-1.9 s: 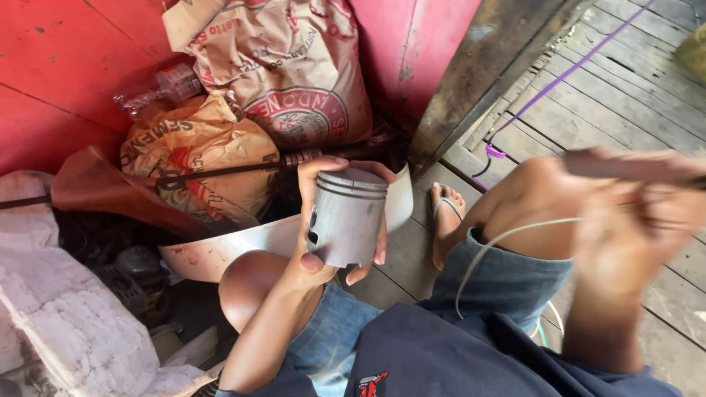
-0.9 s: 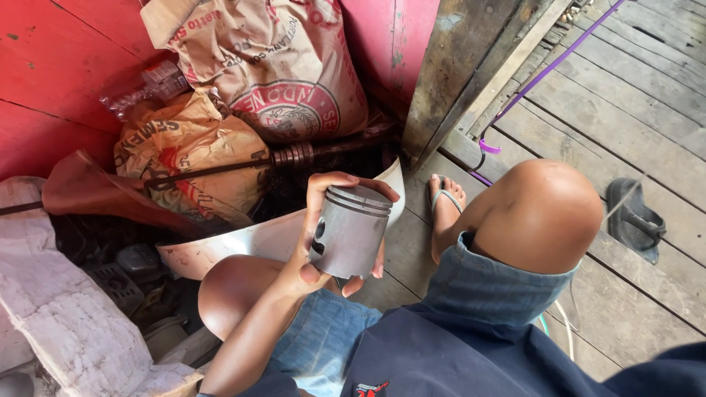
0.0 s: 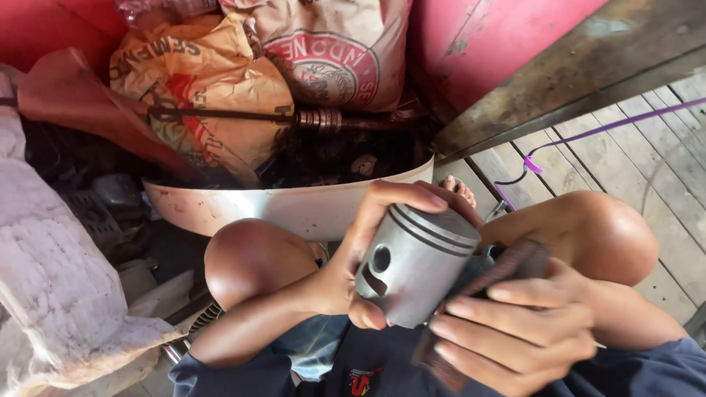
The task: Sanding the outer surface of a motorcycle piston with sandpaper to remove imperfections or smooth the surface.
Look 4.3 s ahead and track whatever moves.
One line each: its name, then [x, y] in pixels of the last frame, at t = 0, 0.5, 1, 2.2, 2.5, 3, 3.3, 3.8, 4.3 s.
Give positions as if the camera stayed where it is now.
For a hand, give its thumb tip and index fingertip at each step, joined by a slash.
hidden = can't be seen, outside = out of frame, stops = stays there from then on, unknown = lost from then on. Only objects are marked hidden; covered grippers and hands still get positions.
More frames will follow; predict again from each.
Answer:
silver metal piston: [416, 262] [375, 252] [372, 251] [398, 259] [419, 239] [396, 234] [391, 227] [414, 239] [417, 250]
rolled brown sandpaper: [483, 303] [478, 257] [448, 285] [564, 205] [566, 217] [462, 276] [453, 266] [486, 203] [523, 233]
left hand: [386, 328]/[434, 210] [363, 324]/[398, 194] [365, 325]/[387, 192] [350, 317]/[415, 185] [451, 337]/[403, 198] [448, 267]/[369, 246] [438, 271]/[361, 242] [453, 315]/[374, 217] [441, 333]/[388, 215]
right hand: [441, 346]/[440, 352] [437, 314]/[438, 312] [420, 294]/[422, 308] [529, 199]/[577, 190] [522, 211]/[568, 203] [448, 310]/[439, 304] [437, 301]/[442, 287] [476, 208]/[479, 195] [491, 240]/[512, 225]

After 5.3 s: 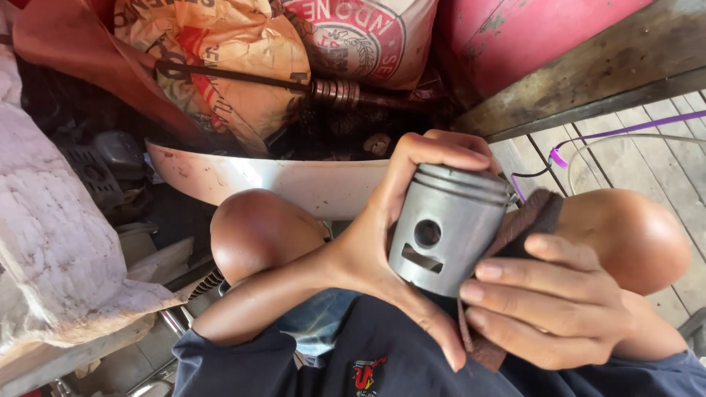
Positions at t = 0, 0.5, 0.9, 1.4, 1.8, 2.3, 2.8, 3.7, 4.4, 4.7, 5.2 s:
silver metal piston: [447, 228] [412, 223] [402, 232] [402, 225] [403, 232] [406, 216] [403, 210] [403, 213] [401, 212] [401, 200] [419, 213]
rolled brown sandpaper: [510, 270] [464, 252] [497, 196] [485, 203] [453, 257] [443, 258] [439, 260] [460, 230] [470, 204] [448, 231] [452, 261]
left hand: [454, 353]/[474, 160] [390, 237]/[440, 166] [390, 231]/[436, 176] [389, 225]/[436, 173] [375, 232]/[438, 179] [372, 215]/[436, 165] [374, 212]/[431, 157] [380, 222]/[433, 156] [370, 214]/[431, 159] [363, 187]/[428, 148] [382, 216]/[438, 158]
right hand: [485, 312]/[481, 310] [455, 243]/[443, 244] [470, 198]/[465, 191] [438, 251]/[443, 247] [434, 273]/[428, 277] [423, 273]/[418, 277] [420, 260]/[411, 272] [427, 252]/[425, 252] [443, 252]/[432, 240] [438, 261]/[416, 254] [438, 280]/[426, 278]

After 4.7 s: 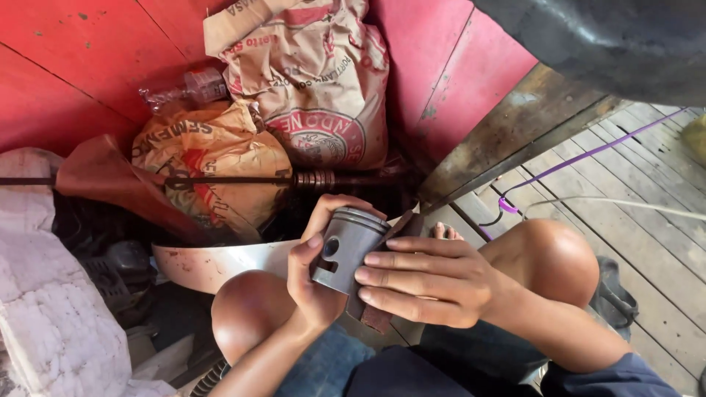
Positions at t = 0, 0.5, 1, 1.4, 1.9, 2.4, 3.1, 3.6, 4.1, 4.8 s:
silver metal piston: [349, 250] [360, 258] [349, 259] [354, 268] [355, 272] [360, 273] [362, 270] [361, 268] [360, 259] [354, 250]
rolled brown sandpaper: [388, 270] [395, 294] [389, 295] [414, 293] [426, 294] [429, 299] [420, 303] [413, 301] [408, 296] [404, 289]
left hand: [315, 244]/[366, 209] [330, 263]/[372, 216] [322, 265]/[364, 212] [327, 277]/[371, 218] [343, 294]/[375, 227] [350, 295]/[380, 230] [347, 286]/[385, 224] [344, 277]/[383, 225] [338, 266]/[375, 215] [328, 256]/[363, 203]
right hand: [384, 295]/[367, 292] [386, 312]/[376, 312] [380, 305]/[369, 310] [393, 322]/[389, 332] [409, 324]/[406, 337] [413, 328]/[407, 340] [403, 335]/[399, 324] [398, 331]/[392, 328] [397, 310]/[388, 313] [386, 304]/[384, 306]

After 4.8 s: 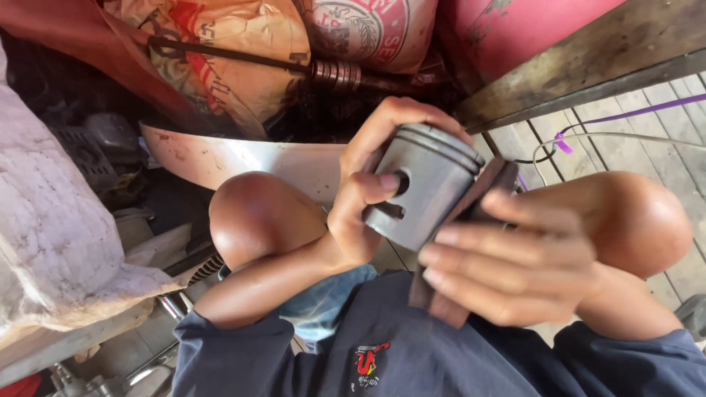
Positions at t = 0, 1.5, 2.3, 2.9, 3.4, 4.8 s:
silver metal piston: [421, 186] [411, 186] [465, 210] [475, 205] [480, 207] [455, 201]
rolled brown sandpaper: [466, 240] [459, 238] [510, 252] [521, 216] [547, 212] [481, 255]
left hand: [388, 190]/[443, 123] [372, 177]/[446, 132] [431, 295]/[501, 103] [478, 299]/[476, 143] [478, 293]/[480, 137] [447, 270]/[467, 127]
right hand: [438, 255]/[438, 258] [433, 264]/[416, 266] [482, 287]/[461, 286] [482, 261]/[485, 249] [499, 253]/[491, 249] [456, 275]/[455, 278]

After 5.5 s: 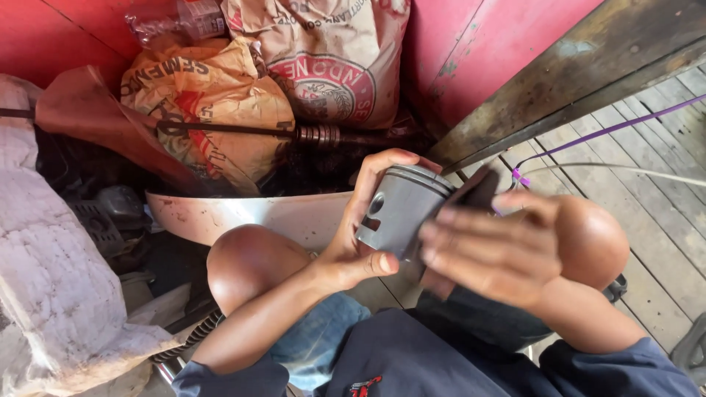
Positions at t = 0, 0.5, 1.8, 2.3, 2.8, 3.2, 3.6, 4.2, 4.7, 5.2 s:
silver metal piston: [403, 213] [400, 214] [395, 216] [392, 216] [386, 215] [387, 214] [390, 213] [379, 205] [349, 209] [353, 246]
rolled brown sandpaper: [458, 232] [463, 221] [457, 241] [447, 251] [440, 251] [442, 245] [462, 210] [444, 202] [411, 240] [431, 252]
left hand: [401, 269]/[411, 157] [398, 268]/[409, 154] [385, 275]/[407, 155] [381, 277]/[401, 153] [383, 269]/[388, 159] [391, 276]/[385, 165] [388, 270]/[390, 159] [366, 223]/[376, 155] [323, 223]/[341, 163] [323, 257]/[347, 200]
right hand: [431, 252]/[428, 250] [438, 234]/[432, 236] [441, 250]/[434, 251] [429, 259]/[422, 255] [413, 274]/[414, 262] [419, 260]/[418, 258] [423, 257]/[426, 247] [414, 220]/[413, 215] [388, 257]/[391, 250] [405, 293]/[413, 284]

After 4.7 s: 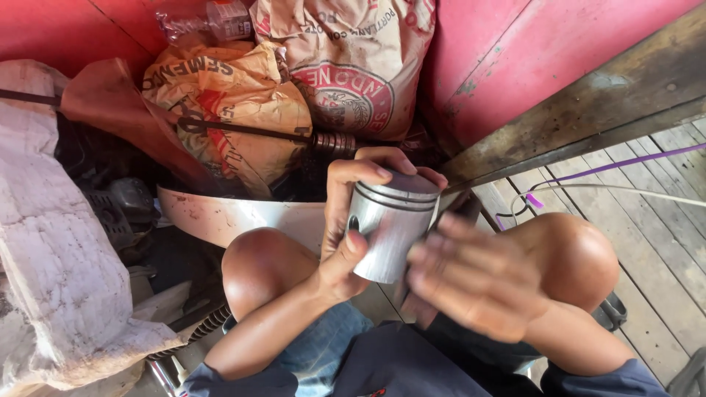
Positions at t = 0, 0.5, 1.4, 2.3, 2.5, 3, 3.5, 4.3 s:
silver metal piston: [392, 226] [400, 266] [412, 316] [418, 325] [411, 322] [418, 304] [441, 306] [455, 309]
rolled brown sandpaper: [441, 259] [461, 273] [447, 348] [454, 341] [449, 339] [448, 324] [463, 309] [475, 317]
left hand: [366, 239]/[384, 179] [371, 275]/[395, 218] [390, 354]/[398, 309] [404, 364]/[400, 309] [396, 347]/[398, 304] [408, 326]/[410, 287] [426, 327]/[424, 284] [435, 327]/[438, 285]
right hand: [416, 274]/[420, 267] [431, 311]/[442, 304] [428, 374]/[440, 351] [430, 368]/[444, 347] [437, 360]/[438, 342] [427, 349]/[440, 327] [440, 331]/[451, 313] [443, 327]/[463, 313]

